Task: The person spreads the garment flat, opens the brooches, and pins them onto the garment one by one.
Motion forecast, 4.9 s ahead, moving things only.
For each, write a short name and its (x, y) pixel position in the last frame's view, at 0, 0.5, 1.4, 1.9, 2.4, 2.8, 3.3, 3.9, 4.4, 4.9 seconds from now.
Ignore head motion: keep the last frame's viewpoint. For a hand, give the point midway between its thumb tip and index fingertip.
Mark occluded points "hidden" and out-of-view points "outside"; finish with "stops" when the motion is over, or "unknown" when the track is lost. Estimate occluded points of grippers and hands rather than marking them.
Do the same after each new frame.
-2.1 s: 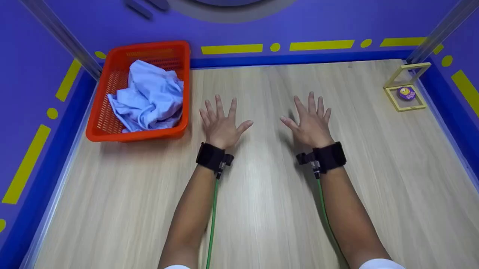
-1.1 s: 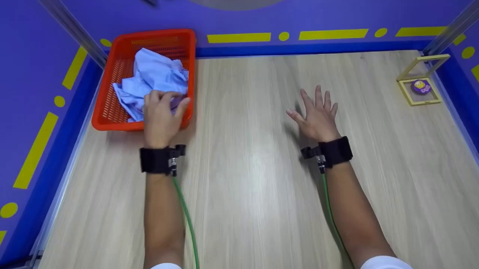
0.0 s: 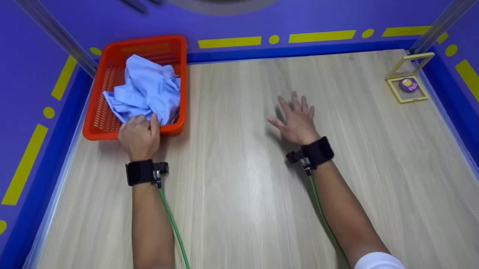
light blue short-sleeved shirt: (147, 90) (147, 90) (142, 87) (144, 90) (146, 91) (145, 90) (147, 82) (165, 64) (199, 62) (220, 79)
right hand: (276, 110) (224, 91) (149, 111) (167, 120) (166, 116) (164, 107) (171, 87) (200, 67) (238, 65) (272, 80)

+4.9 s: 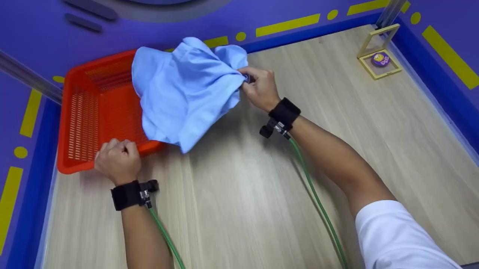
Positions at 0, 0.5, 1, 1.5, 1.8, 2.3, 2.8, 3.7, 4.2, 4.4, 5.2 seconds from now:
light blue short-sleeved shirt: (187, 90) (217, 105) (227, 109) (228, 116) (228, 116) (231, 115) (230, 116) (232, 119) (232, 119) (239, 119) (245, 120)
left hand: (129, 152) (128, 152) (129, 152) (131, 152) (131, 144) (189, 117) (233, 126) (234, 140) (233, 141) (233, 140) (222, 137)
right hand: (242, 80) (271, 93) (283, 102) (280, 111) (281, 112) (283, 111) (283, 111) (280, 87) (268, 103) (278, 103) (293, 99)

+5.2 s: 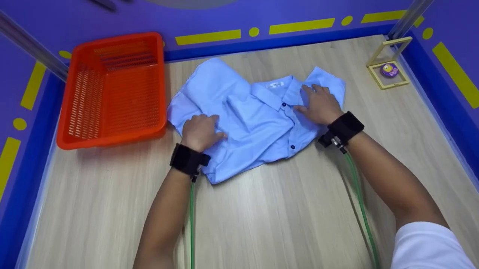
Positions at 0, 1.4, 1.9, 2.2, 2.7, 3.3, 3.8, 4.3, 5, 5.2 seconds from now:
light blue short-sleeved shirt: (251, 116) (252, 114) (253, 105) (253, 106) (252, 108) (249, 111) (253, 118) (255, 123) (253, 128) (252, 128)
left hand: (227, 130) (243, 84) (235, 74) (232, 74) (231, 79) (229, 95) (230, 111) (231, 131) (222, 129) (211, 114)
right hand: (301, 100) (309, 74) (305, 58) (301, 62) (284, 66) (261, 84) stops

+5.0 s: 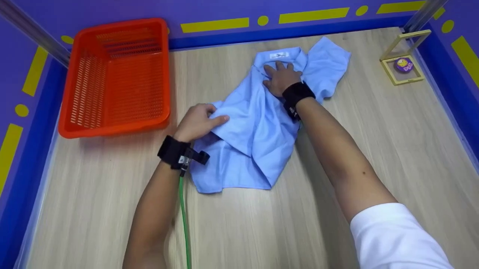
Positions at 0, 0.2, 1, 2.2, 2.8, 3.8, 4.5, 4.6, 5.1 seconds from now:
left hand: (227, 121) (216, 106) (226, 88) unknown
right hand: (267, 77) (267, 77) (267, 77) (339, 57) (330, 68) (309, 84) (317, 93) (321, 96) (329, 102)

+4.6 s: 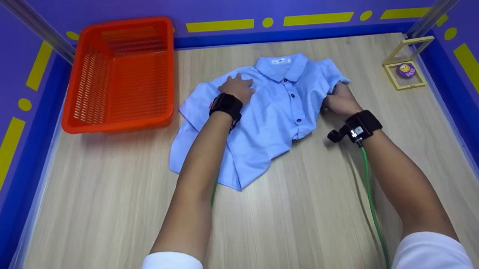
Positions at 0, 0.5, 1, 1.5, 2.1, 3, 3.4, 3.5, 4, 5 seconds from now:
light blue short-sleeved shirt: (260, 118) (262, 117) (265, 117) (272, 117) (275, 117) (276, 117) (276, 116) stops
right hand: (323, 99) (332, 105) (346, 119) (372, 131) (371, 133) (346, 90) (353, 87) (354, 85) (375, 78) (386, 76)

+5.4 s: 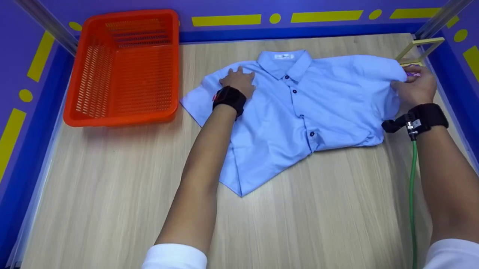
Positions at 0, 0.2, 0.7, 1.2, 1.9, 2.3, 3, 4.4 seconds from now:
light blue short-sleeved shirt: (284, 114) (285, 113) (284, 113) (284, 113) (284, 113) (283, 110) (283, 105) (289, 102)
left hand: (258, 83) (258, 82) (258, 83) (258, 82) (254, 80) (221, 90) (216, 92) (235, 160)
right hand: (398, 79) (407, 77) (379, 76) (293, 83) (276, 85) (278, 81) (281, 76) (252, 81)

